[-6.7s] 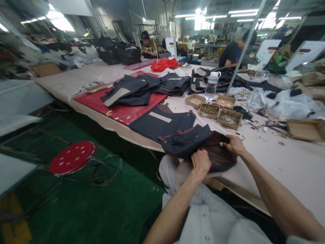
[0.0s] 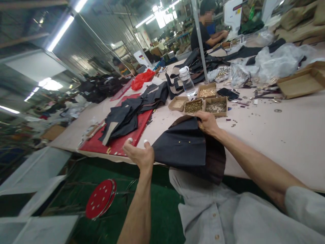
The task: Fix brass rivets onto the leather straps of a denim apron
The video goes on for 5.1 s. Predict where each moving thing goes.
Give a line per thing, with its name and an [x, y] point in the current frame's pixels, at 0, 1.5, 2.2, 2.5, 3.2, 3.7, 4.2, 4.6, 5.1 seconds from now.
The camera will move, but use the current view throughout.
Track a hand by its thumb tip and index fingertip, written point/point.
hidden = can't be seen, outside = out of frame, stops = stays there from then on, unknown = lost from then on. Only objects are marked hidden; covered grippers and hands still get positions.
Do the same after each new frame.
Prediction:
dark denim apron with brown lining: [187, 148] [182, 146] [180, 145] [182, 147] [185, 148] [188, 152] stops
small metal fastener with leather tab: hidden hidden hidden [240, 98] [228, 119] [211, 142] [206, 150] stops
left hand: [150, 141]/[142, 134] [199, 147]/[201, 142] [199, 148]/[199, 139] [202, 149]/[202, 141] [203, 150]/[204, 142] [210, 157]/[206, 147] [202, 156]/[203, 152] [201, 155]/[201, 150] [200, 156]/[201, 150]
right hand: [197, 119]/[192, 118] [220, 129]/[218, 125] [238, 98]/[242, 98] [242, 101]/[242, 101] [233, 121]/[230, 121] [215, 143]/[215, 144] [210, 150]/[209, 151] stops

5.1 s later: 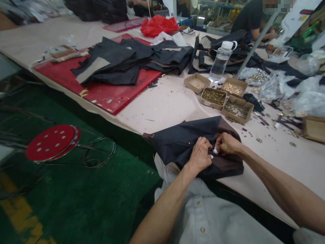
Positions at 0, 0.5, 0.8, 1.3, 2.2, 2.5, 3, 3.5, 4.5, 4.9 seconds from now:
small metal fastener with leather tab: [214, 150] [214, 154] [213, 153] [213, 153] [221, 160] [221, 155] [214, 155] [213, 155] [220, 148] [232, 157]
left hand: [209, 156]/[213, 150] [209, 158]/[214, 152] [209, 160]/[213, 153] [209, 158]/[214, 152] [210, 159]/[217, 157] [209, 158]/[213, 155] [210, 159]/[214, 155] stops
right hand: [222, 151]/[218, 152] [219, 155]/[218, 155] [220, 155]/[217, 156] [218, 153]/[217, 152] [225, 162]/[222, 160] [224, 160]/[220, 157] [221, 157]/[219, 156] [217, 157]/[217, 154] [222, 152]/[223, 151] [236, 160]/[234, 156]

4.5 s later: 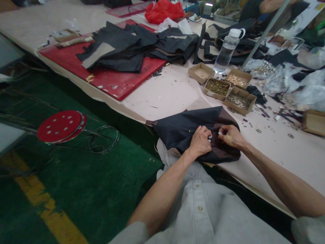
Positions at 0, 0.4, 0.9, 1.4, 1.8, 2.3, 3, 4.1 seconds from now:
small metal fastener with leather tab: [218, 134] [229, 141] [228, 141] [228, 140] [225, 142] [227, 142] [227, 138] [223, 141]
left hand: [208, 141]/[212, 139] [212, 140]/[214, 139] [219, 147]/[222, 146] [218, 143]/[221, 143] [221, 141]/[220, 140] [221, 141]/[218, 134] [218, 142]/[220, 139] [218, 143]/[220, 139]
right hand: [220, 137]/[220, 136] [232, 144]/[230, 140] [231, 145]/[229, 143] [232, 142]/[229, 141] [230, 144]/[229, 144] [232, 143]/[231, 144] [232, 141]/[230, 141] [229, 144]/[228, 145]

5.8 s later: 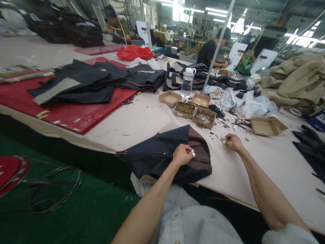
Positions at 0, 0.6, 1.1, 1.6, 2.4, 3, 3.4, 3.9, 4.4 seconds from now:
small metal fastener with leather tab: [223, 140] [215, 143] [200, 156] [199, 157] [195, 159] stops
left hand: [193, 156]/[193, 153] [196, 155]/[195, 153] [199, 160]/[199, 158] [198, 160]/[198, 159] [193, 162]/[193, 161] [192, 162]/[193, 160] [194, 162]/[194, 162] [193, 162]/[193, 162] [194, 164]/[193, 165]
right hand: [227, 143]/[226, 141] [216, 145]/[217, 145] [202, 158]/[203, 158] [202, 159]/[201, 158] [197, 159]/[197, 157] [197, 159]/[196, 156] [197, 161]/[197, 157] [196, 162]/[196, 156] [197, 163]/[197, 162]

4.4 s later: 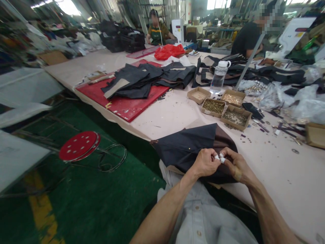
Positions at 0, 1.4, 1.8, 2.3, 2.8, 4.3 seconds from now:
small metal fastener with leather tab: [219, 157] [215, 158] [209, 150] [209, 157] [212, 163] [217, 157]
left hand: [218, 161]/[218, 161] [215, 156]/[215, 155] [205, 144]/[205, 143] [204, 155]/[206, 152] [208, 166]/[211, 162] [217, 159]/[216, 155]
right hand: [223, 160]/[222, 159] [220, 164]/[219, 164] [222, 159]/[222, 156] [215, 163]/[212, 162] [218, 164]/[214, 163] [219, 160]/[219, 157]

